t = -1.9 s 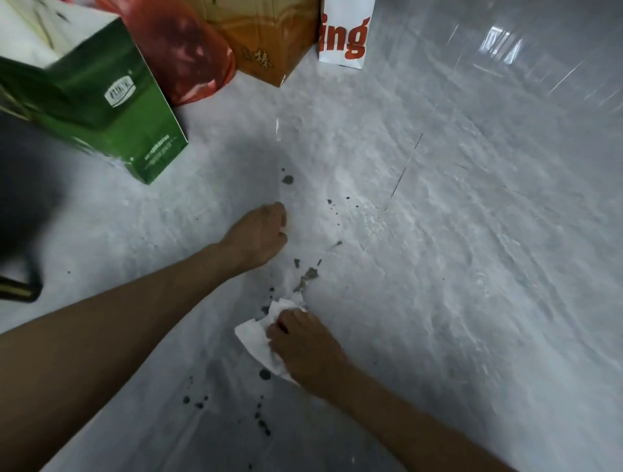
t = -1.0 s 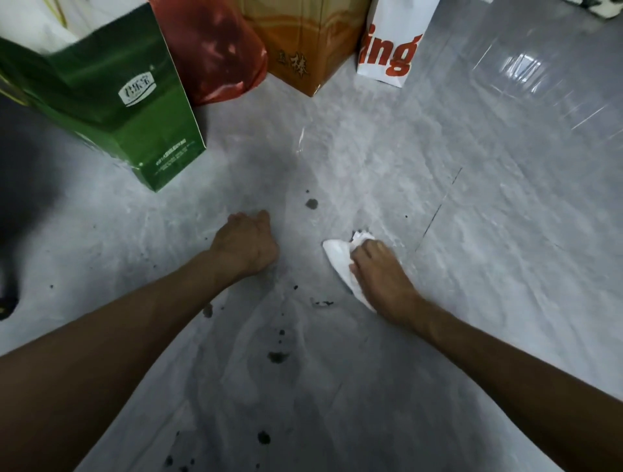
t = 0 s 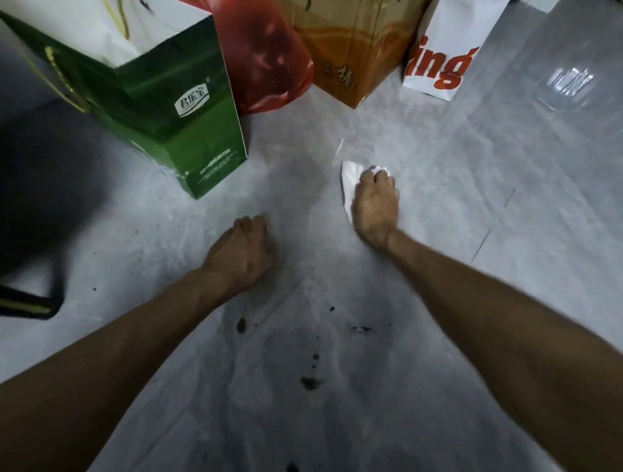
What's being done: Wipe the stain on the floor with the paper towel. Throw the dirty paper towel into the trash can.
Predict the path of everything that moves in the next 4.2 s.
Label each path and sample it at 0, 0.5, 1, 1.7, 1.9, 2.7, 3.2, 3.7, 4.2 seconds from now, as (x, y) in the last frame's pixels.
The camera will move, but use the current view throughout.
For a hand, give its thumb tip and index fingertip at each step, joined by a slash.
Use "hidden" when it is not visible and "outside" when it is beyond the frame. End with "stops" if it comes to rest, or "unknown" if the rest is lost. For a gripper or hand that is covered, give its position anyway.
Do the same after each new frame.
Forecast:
white paper towel: (358, 185) (374, 177) (442, 254) (489, 344) (551, 336) (337, 235) (310, 375) (458, 404) (433, 349)
left hand: (265, 247)/(260, 235) (268, 241)/(260, 224) (276, 245)/(263, 223) (333, 267)/(323, 243) (353, 261)/(339, 238) (300, 235)/(293, 229) (291, 283)/(315, 273) (404, 337)/(388, 330) (393, 313)/(408, 297)
right hand: (357, 192)/(366, 182) (381, 180)/(390, 172) (445, 261)/(452, 258) (498, 348)/(503, 335) (564, 346)/(573, 343) (342, 235)/(344, 229) (319, 343)/(316, 351) (517, 467)/(437, 388) (522, 337)/(463, 330)

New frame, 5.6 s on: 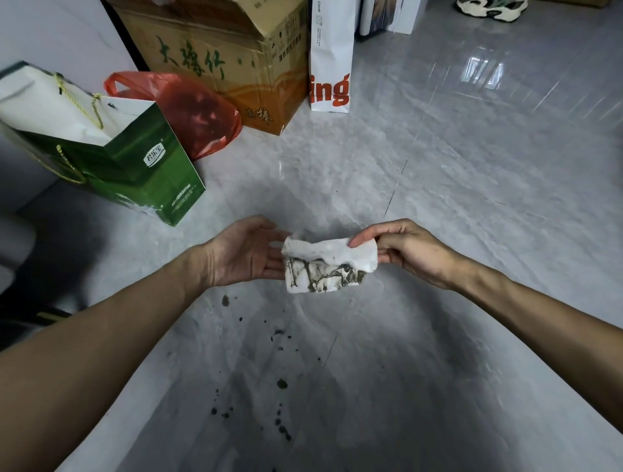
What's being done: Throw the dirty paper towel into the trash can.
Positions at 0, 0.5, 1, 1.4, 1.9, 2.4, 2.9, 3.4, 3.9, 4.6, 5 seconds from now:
white paper towel: (329, 263) (327, 270) (330, 283) (330, 270) (318, 299) (349, 289) (274, 237) (176, 392) (180, 465) (229, 446) (264, 244)
left hand: (287, 231)/(306, 247) (303, 271)/(310, 261) (265, 278)/(293, 261) (311, 253)/(311, 244) (299, 280)/(303, 270) (276, 272)/(276, 265) (166, 357)/(155, 359) (140, 378)/(128, 379) (138, 384)/(131, 383) (167, 389)/(157, 384) (181, 378)/(163, 375)
right hand: (375, 247)/(351, 249) (350, 263)/(352, 249) (323, 274)/(323, 267) (324, 262)/(325, 259) (320, 299)/(321, 296) (357, 308)/(355, 282) (279, 257)/(279, 235) (203, 383)/(173, 393) outside (253, 428)/(224, 427) (282, 254)/(286, 254)

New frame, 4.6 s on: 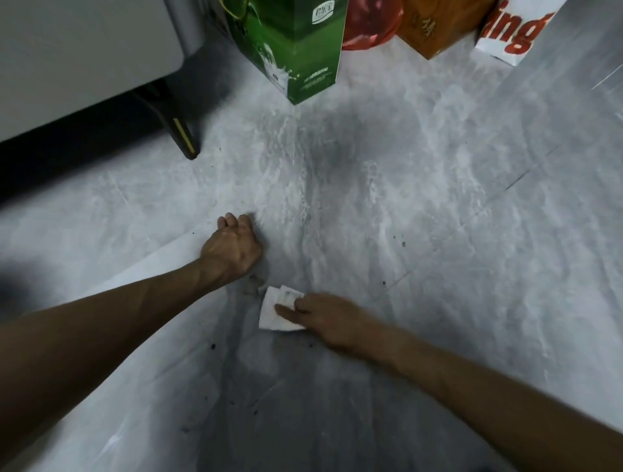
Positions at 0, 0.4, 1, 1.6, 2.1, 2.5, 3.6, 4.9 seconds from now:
white paper towel: (281, 308) (383, 156) (399, 199) (367, 274) (336, 285) (450, 286) (294, 340) (226, 371)
left hand: (249, 238)/(240, 231) (261, 237)/(244, 228) (271, 238)/(249, 228) (239, 252)/(229, 252) (235, 248)/(227, 242) (283, 261)/(275, 238) (219, 297)/(214, 295) (155, 307)/(164, 298)
right hand: (306, 306)/(283, 293) (396, 173)/(397, 176) (406, 218)/(404, 204) (356, 297)/(359, 272) (363, 301)/(341, 280) (455, 315)/(452, 286) (286, 368)/(286, 334) (220, 393)/(239, 357)

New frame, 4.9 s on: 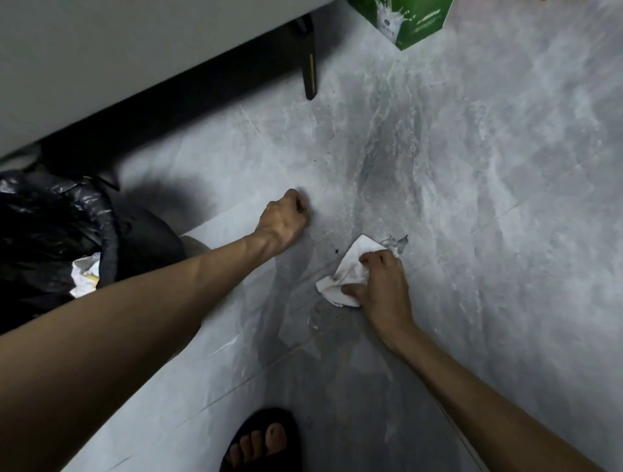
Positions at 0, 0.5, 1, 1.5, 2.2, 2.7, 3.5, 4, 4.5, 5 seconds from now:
white paper towel: (350, 272) (327, 252) (318, 277) (330, 254) (343, 315) (340, 314) (390, 277) (389, 242) (430, 208) (457, 3)
left hand: (299, 210)/(302, 207) (298, 208)/(299, 203) (302, 212)/(302, 207) (299, 210)/(301, 206) (314, 234)/(315, 229) (321, 234)/(321, 231) (328, 247)/(326, 239) (378, 221)/(377, 213) (424, 204)/(429, 187) (431, 5)/outside
right hand: (345, 288)/(361, 262) (323, 265)/(333, 243) (323, 281)/(323, 271) (332, 262)/(321, 252) (351, 331)/(338, 318) (345, 321)/(341, 314) (390, 287)/(380, 278) (377, 234)/(391, 222) (432, 214)/(437, 190) outside

